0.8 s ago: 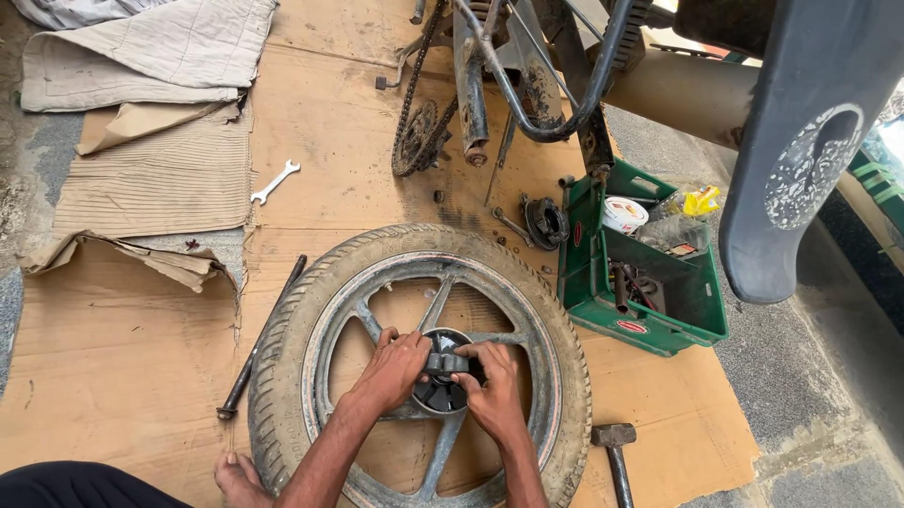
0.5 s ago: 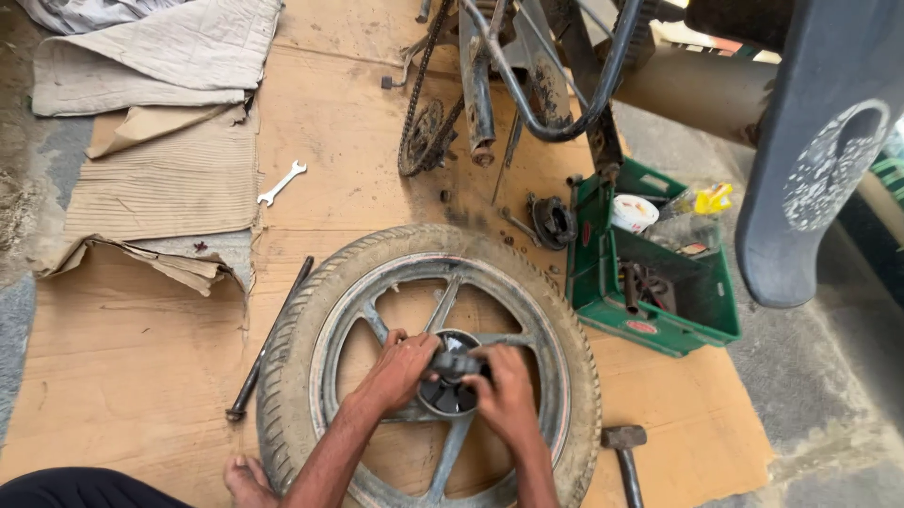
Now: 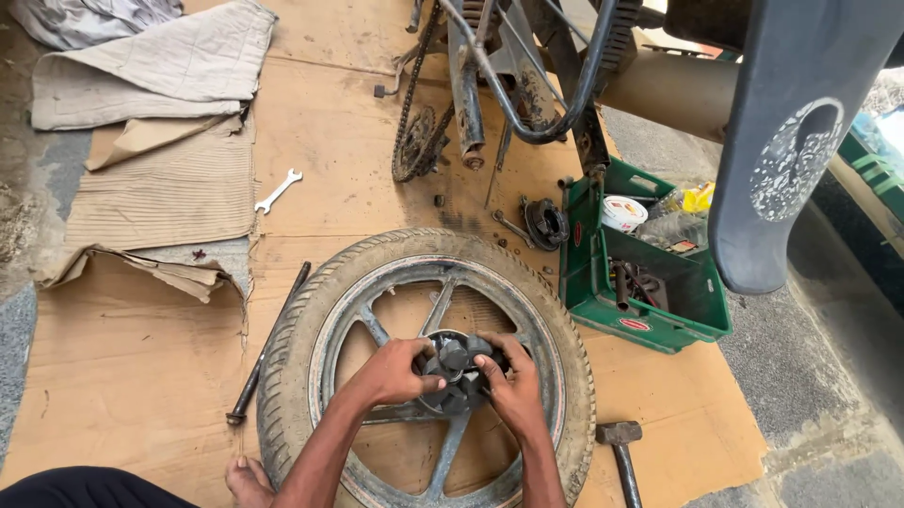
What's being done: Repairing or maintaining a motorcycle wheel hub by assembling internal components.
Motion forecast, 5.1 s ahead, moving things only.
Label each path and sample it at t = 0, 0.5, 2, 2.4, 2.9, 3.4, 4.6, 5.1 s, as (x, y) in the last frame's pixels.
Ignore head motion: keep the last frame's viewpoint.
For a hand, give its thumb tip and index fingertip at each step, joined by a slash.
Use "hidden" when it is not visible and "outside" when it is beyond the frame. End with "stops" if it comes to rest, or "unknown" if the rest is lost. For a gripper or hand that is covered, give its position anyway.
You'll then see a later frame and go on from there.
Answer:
left hand: (440, 388)/(431, 365) (429, 340)/(422, 338) (432, 355)/(416, 342) (428, 366)/(414, 342) (422, 357)/(422, 336) (424, 353)/(426, 330) (426, 345)/(424, 334) (416, 348)/(412, 332)
right hand: (476, 359)/(479, 338) (458, 366)/(475, 337) (468, 353)/(469, 334) (470, 357)/(476, 340) (467, 356)/(482, 335) (471, 353)/(490, 334) (461, 363)/(482, 361) (471, 366)/(481, 359)

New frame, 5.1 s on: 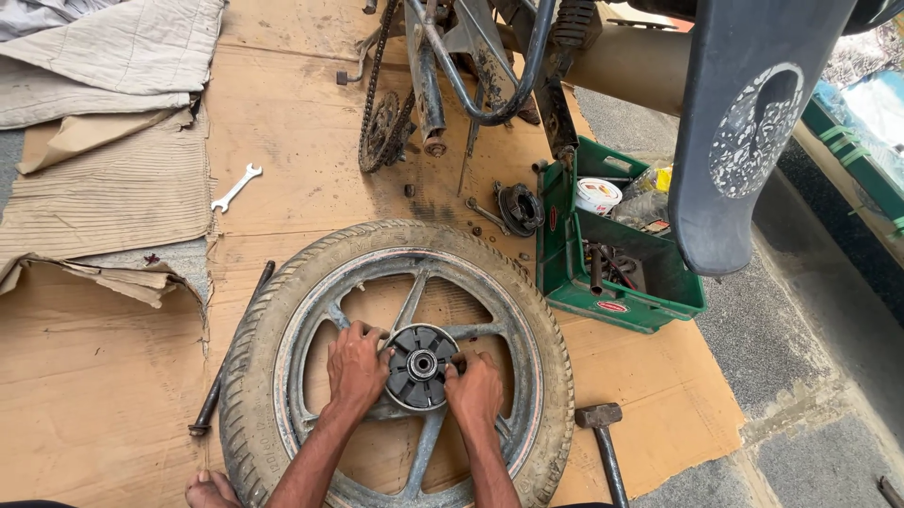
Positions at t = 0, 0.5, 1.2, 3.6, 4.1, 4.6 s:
black rubber hub damper: (421, 365) (433, 361) (433, 361) (433, 361) (433, 361) (432, 345)
motorcycle wheel with tire: (403, 368) (403, 368) (403, 368) (403, 368) (403, 368) (419, 359)
left hand: (391, 352)/(385, 336) (394, 370)/(392, 356) (316, 352)/(291, 333) (301, 433)/(275, 429) (297, 397)/(264, 411) (266, 355)/(238, 396)
right hand: (449, 367)/(459, 359) (449, 379)/(459, 367) (395, 489)/(420, 478) (311, 447)/(289, 443) outside/(352, 469) (530, 416)/(562, 466)

